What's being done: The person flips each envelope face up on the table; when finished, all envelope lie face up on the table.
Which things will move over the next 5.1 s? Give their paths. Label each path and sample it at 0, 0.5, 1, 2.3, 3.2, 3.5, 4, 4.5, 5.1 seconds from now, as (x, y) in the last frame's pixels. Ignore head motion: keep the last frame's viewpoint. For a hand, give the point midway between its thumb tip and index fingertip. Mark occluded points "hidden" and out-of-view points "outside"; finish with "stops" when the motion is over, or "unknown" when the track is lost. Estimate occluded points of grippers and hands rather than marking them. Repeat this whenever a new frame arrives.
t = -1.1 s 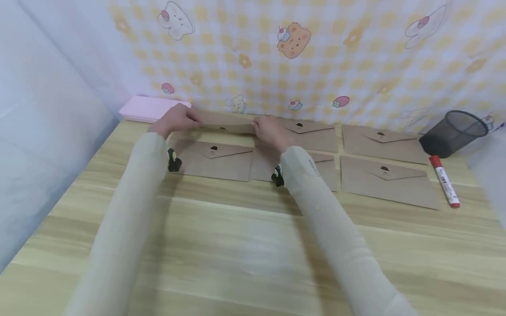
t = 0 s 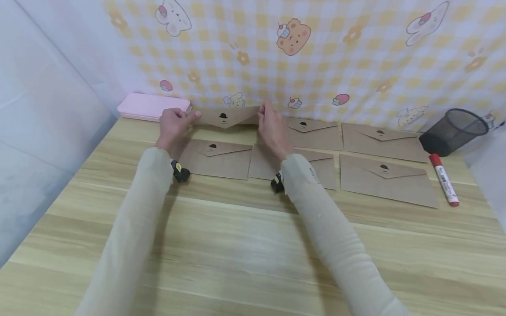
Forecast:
brown kraft envelope: (226, 118) (226, 117) (225, 123) (227, 109) (229, 115) (231, 113) (220, 100) (222, 112) (227, 125)
left hand: (188, 118) (191, 116) (189, 121) (186, 94) (190, 97) (191, 94) (174, 87) (177, 94) (197, 119)
right hand: (256, 112) (252, 111) (251, 116) (264, 102) (261, 108) (264, 109) (251, 112) (246, 119) (248, 131)

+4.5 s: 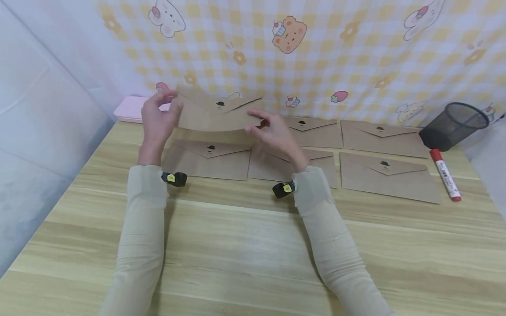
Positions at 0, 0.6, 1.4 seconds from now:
brown kraft envelope: (219, 112) (224, 125) (229, 127)
left hand: (173, 96) (193, 121) (194, 129)
right hand: (243, 120) (246, 132) (249, 135)

